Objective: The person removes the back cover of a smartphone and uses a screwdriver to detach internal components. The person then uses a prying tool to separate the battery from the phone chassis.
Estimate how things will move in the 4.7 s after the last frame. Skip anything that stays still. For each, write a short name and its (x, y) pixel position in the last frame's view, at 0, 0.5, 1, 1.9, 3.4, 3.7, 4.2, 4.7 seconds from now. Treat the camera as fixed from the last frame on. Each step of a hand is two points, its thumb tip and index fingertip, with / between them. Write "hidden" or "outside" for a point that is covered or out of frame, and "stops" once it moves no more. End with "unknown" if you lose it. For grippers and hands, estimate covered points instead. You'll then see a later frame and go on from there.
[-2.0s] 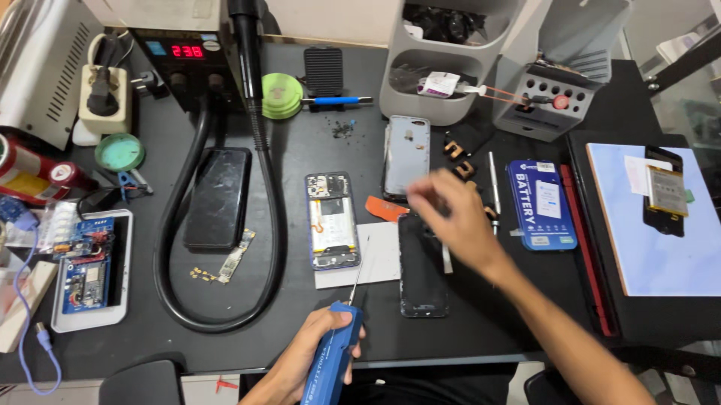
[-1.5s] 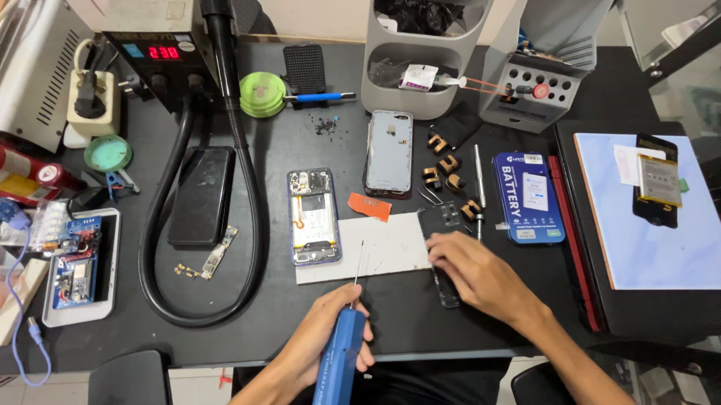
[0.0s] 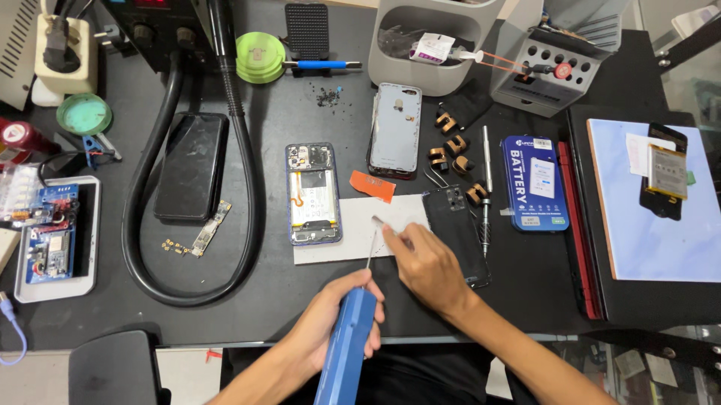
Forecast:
blue electric tool with thin metal shaft: (348, 343) (346, 339) (347, 337) (341, 330) (328, 337) (273, 332) (281, 274) (275, 274)
small flat metal blade: (382, 224) (372, 239) (372, 235) (379, 220) (378, 226) stops
left hand: (364, 271)/(378, 299) (360, 268)/(373, 296) (361, 268)/(373, 294) (355, 264)/(369, 291) (367, 291)/(364, 317) (352, 295)/(340, 297) (353, 269)/(333, 277) (339, 274)/(318, 284)
right hand: (399, 248)/(385, 227) (391, 251)/(378, 235) (389, 253)/(377, 235) (391, 236)/(384, 219) (387, 256)/(380, 235) (388, 269)/(382, 256) (391, 264)/(396, 258) (386, 274)/(394, 269)

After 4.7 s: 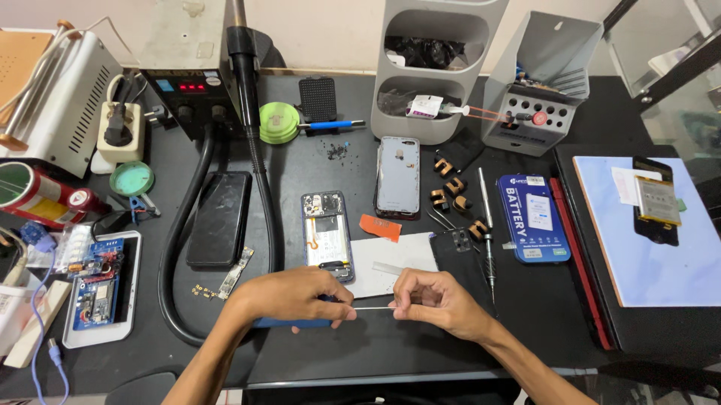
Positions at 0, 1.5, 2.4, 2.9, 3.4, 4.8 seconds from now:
blue electric tool with thin metal shaft: (293, 320) (264, 308) (269, 345) (270, 348) (221, 353) (155, 333)
left hand: (353, 317)/(334, 328) (340, 306)/(335, 304) (346, 327)/(337, 322) (347, 328)/(337, 323) (318, 314)/(323, 301) (259, 272)/(258, 266)
right hand: (399, 316)/(406, 311) (388, 302)/(385, 281) (398, 308)/(397, 300) (402, 302)/(403, 293) (431, 264)/(434, 257) (432, 235)/(437, 225)

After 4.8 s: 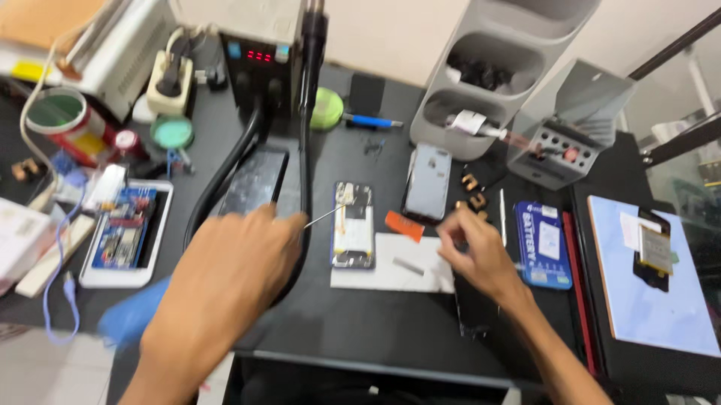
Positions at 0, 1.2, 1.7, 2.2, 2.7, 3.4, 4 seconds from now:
blue electric tool with thin metal shaft: (178, 287) (274, 277) (299, 318) (310, 314) (294, 315) (304, 320) (316, 320)
left hand: (286, 247)/(285, 241) (346, 266)/(341, 268) (370, 320)/(363, 315) (373, 305)/(355, 306) (368, 306)/(359, 301) (378, 313)/(367, 305) (380, 315)/(363, 316)
right hand: (442, 245)/(449, 237) (400, 256)/(401, 251) (432, 290)/(434, 280) (415, 292)/(417, 280) (415, 293)/(417, 283) (422, 296)/(426, 288) (457, 282)/(458, 293)

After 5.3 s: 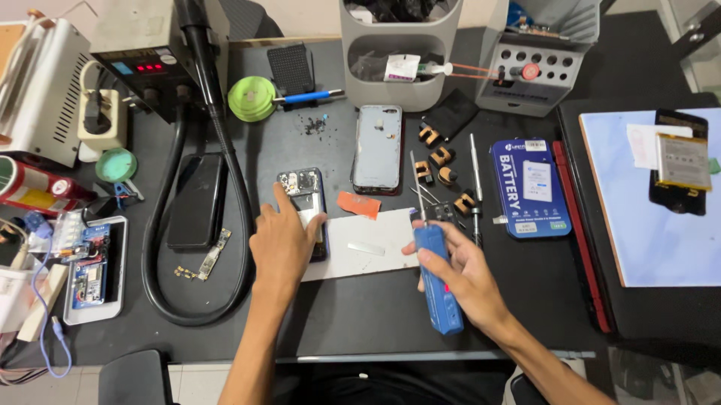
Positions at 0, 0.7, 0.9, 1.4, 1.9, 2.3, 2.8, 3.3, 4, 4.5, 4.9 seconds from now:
blue electric tool with thin metal shaft: (437, 278) (431, 289) (432, 296) (420, 322) (415, 333) (411, 333) (413, 334) (410, 335) (409, 329) (406, 324) (431, 314)
opened smartphone with exposed battery: (304, 215) (316, 221) (310, 245) (330, 273) (338, 283) stops
left hand: (324, 218)/(275, 186) (324, 216)/(313, 201) (322, 239)/(326, 209) (349, 258)/(368, 263) (363, 271)/(377, 269) (362, 274)/(375, 271) (356, 276)/(371, 272) (356, 276)/(370, 255) (359, 276)/(371, 262) (360, 282)/(371, 278) (357, 278)/(372, 261)
right hand: (423, 254)/(414, 225) (413, 274)/(403, 244) (418, 286)/(402, 262) (410, 299)/(388, 288) (395, 312)/(388, 300) (388, 309)/(380, 291) (389, 310)/(388, 304) (386, 311)/(388, 306) (384, 311)/(381, 299) (378, 315)/(387, 303) (400, 306)/(412, 298)

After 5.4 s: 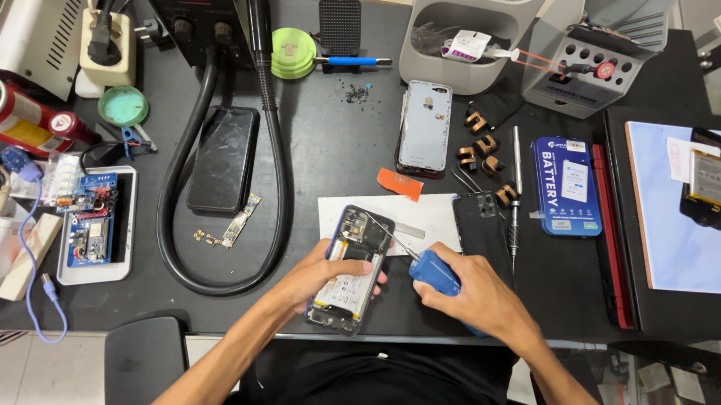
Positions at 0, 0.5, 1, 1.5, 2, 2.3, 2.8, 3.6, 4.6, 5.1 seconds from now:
blue electric tool with thin metal shaft: (447, 289) (456, 283) (455, 286) (460, 281) (443, 298) (448, 295) (463, 277) (462, 275) (463, 280) (461, 283)
opened smartphone with exposed battery: (350, 270) (352, 279) (351, 278) (354, 280) (359, 267) (359, 265) (335, 242) (340, 250) stops
left hand: (369, 268)/(382, 252) (371, 282)/(392, 264) (373, 281)/(392, 264) (374, 284)/(384, 276) (376, 264)/(385, 256) (377, 247)/(386, 247) (347, 229)/(363, 209) (352, 241)/(364, 235) stops
right hand: (418, 288)/(429, 273) (427, 289)/(434, 265) (424, 292)/(435, 268) (431, 283)/(444, 263) (416, 291)/(417, 274) (419, 286)/(427, 274) (434, 281)/(438, 251) (438, 284)/(442, 245) (437, 293)/(441, 259) (436, 298)/(438, 261)

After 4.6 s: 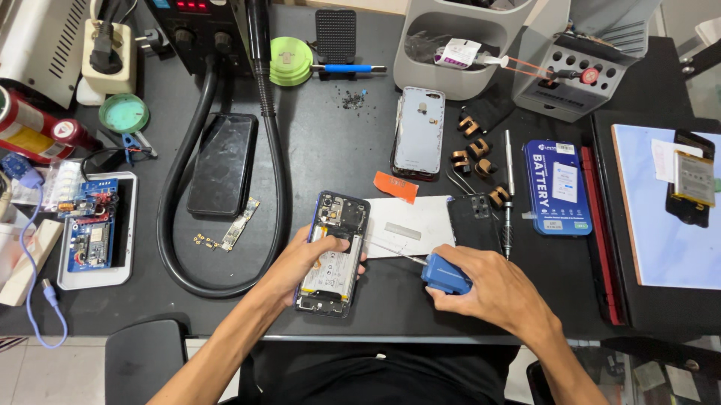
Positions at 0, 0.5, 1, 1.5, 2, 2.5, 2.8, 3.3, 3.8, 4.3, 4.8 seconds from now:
blue electric tool with thin metal shaft: (457, 281) (456, 284) (453, 291) (399, 330) (439, 296) (432, 297) (430, 298) (429, 290) (427, 287) (426, 283) (421, 292)
opened smartphone with exposed battery: (333, 253) (332, 253) (328, 251) (333, 240) (379, 240) (371, 252) (369, 256) (370, 248) (369, 247) (368, 244) (359, 253)
left hand: (345, 245)/(358, 239) (344, 245)/(356, 241) (341, 239)/(351, 235) (331, 232)/(339, 211) (314, 215)/(311, 178) (381, 212)/(379, 200) (367, 211)/(370, 199) (363, 198)/(361, 186) (360, 198)/(355, 185) (353, 200)/(349, 183) (306, 153)/(299, 140)
right hand: (432, 295)/(436, 261) (431, 299)/(433, 263) (429, 307)/(428, 270) (393, 321)/(361, 299) (434, 292)/(402, 268) (422, 295)/(394, 271) (421, 294)/(393, 272) (416, 281)/(391, 262) (413, 278)/(389, 260) (409, 275)/(387, 256) (406, 290)/(381, 268)

